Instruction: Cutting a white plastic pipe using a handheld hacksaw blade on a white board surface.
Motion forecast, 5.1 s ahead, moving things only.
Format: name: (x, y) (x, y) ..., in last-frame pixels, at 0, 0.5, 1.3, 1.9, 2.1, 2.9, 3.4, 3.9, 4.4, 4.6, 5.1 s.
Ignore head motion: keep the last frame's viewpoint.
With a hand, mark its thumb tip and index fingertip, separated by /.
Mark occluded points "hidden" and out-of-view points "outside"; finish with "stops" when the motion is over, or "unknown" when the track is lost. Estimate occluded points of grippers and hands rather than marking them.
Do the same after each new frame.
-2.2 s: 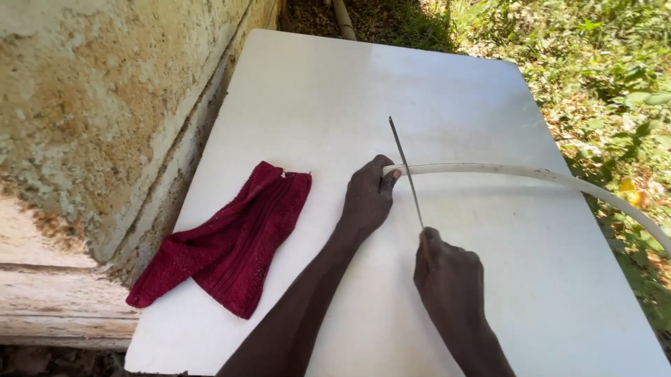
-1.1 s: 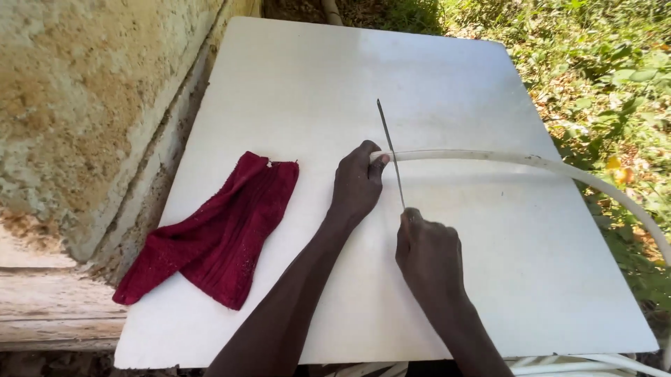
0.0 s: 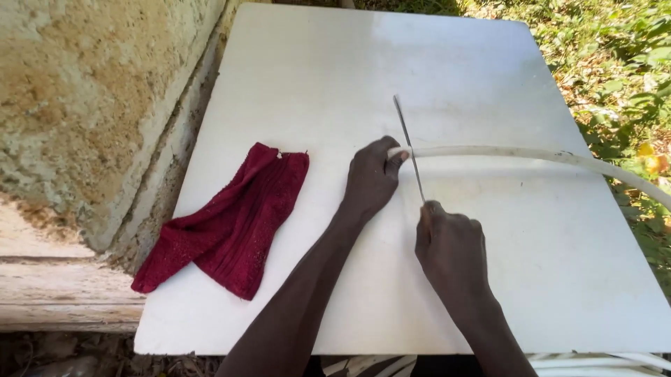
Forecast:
hacksaw blade: (412, 153) (398, 119) (404, 135) (390, 121) (403, 140) (410, 153) (393, 118) (399, 133) (389, 108) stops
long white plastic pipe: (545, 155) (533, 149) (524, 149) (544, 147) (543, 152) (557, 151) (555, 145) (554, 151) (563, 140) stops
right hand: (430, 213)/(429, 237) (416, 164)/(416, 187) (423, 187)/(423, 209) (415, 173)/(419, 191) (420, 199)/(425, 219) (431, 212)/(435, 231) (413, 163)/(414, 179) (413, 187)/(417, 207) (411, 165)/(413, 182) (416, 168)/(412, 186) (416, 167)/(409, 178)

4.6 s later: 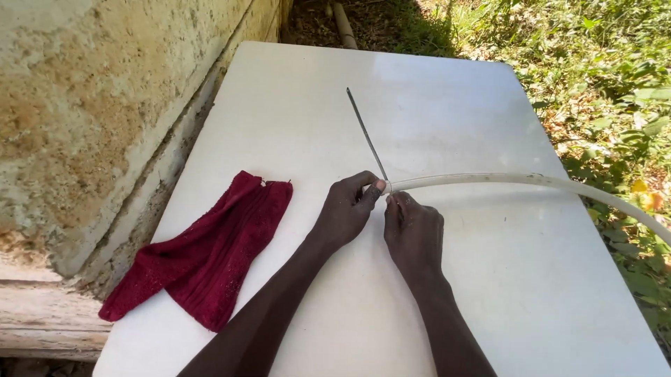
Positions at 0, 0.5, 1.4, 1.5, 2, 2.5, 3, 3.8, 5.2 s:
hacksaw blade: (371, 145) (370, 143) (374, 142) (374, 140) (378, 169) (385, 192) (380, 184) (377, 166) (371, 158)
long white plastic pipe: (535, 179) (532, 180) (527, 194) (525, 193) (535, 198) (544, 202) (543, 203) (551, 209) (538, 200)
left hand: (382, 182)/(382, 197) (376, 179)/(383, 190) (374, 189)/(381, 188) (378, 188)/(383, 190) (379, 195)/(378, 193) (374, 199)/(377, 196) (380, 200)/(381, 194) (383, 199)/(384, 191) (382, 193)/(377, 192)
right hand: (397, 202)/(392, 220) (396, 201)/(390, 211) (400, 203)/(394, 213) (400, 202)/(395, 213) (398, 230)/(396, 243) (408, 258)/(407, 267) (395, 232)/(399, 241) (396, 220)/(396, 236) (392, 215)/(389, 229)

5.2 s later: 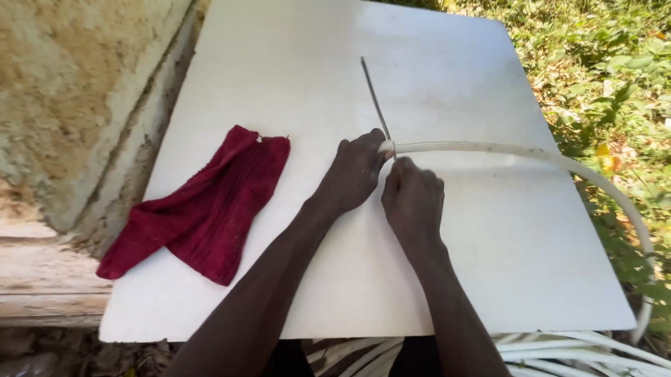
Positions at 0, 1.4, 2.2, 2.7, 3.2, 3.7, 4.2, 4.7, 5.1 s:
hacksaw blade: (382, 115) (371, 86) (375, 86) (375, 86) (376, 87) (376, 87) (419, 81) (395, 148) (396, 154)
long white plastic pipe: (545, 156) (521, 158) (516, 157) (517, 158) (518, 158) (518, 159) (523, 159) stops
left hand: (392, 150)/(385, 151) (376, 143)/(376, 131) (382, 151)/(389, 137) stops
right hand: (400, 173)/(397, 186) (416, 129)/(411, 137) (421, 129)/(415, 137) (422, 132)/(415, 140) (424, 132)/(415, 140) (423, 132)/(416, 142) (434, 153)/(426, 153) (409, 212)/(409, 215) (409, 222)/(408, 229)

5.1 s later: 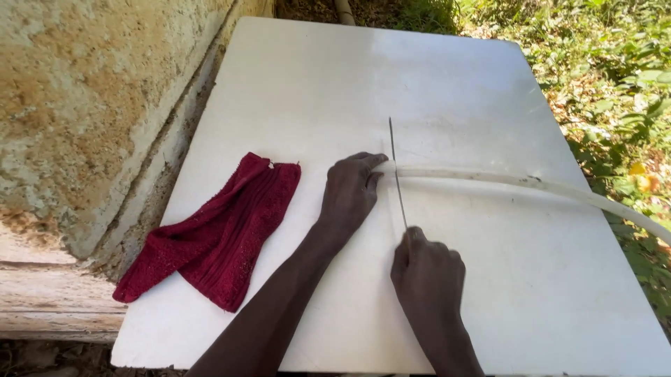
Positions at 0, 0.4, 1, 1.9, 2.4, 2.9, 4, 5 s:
hacksaw blade: (397, 175) (400, 175) (394, 145) (400, 180) (402, 178) hidden (417, 180) (403, 178)
long white plastic pipe: (535, 182) (535, 185) (541, 185) (574, 194) (574, 194) (574, 194) (574, 194) (540, 181)
short white pipe piece: hidden hidden hidden (358, 147) (608, 336) outside hidden hidden
left hand: (379, 174)/(385, 157) (381, 175)/(388, 156) (384, 174)/(392, 158) (361, 155)/(361, 139) (595, 339)/(616, 321) outside outside (395, 173)/(397, 160)
right hand: (411, 244)/(412, 252) (415, 245)/(416, 258) (404, 198)/(404, 205) (411, 245)/(408, 248) (399, 250)/(395, 258) (418, 260)/(425, 256) (409, 262)/(403, 274) (411, 242)/(411, 254)

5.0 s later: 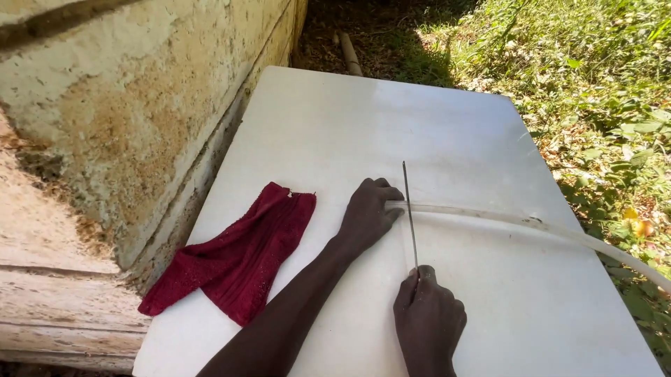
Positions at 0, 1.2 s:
left hand: (402, 211)/(404, 199) (406, 217)/(403, 215)
right hand: (418, 276)/(418, 289) (428, 268)/(429, 253)

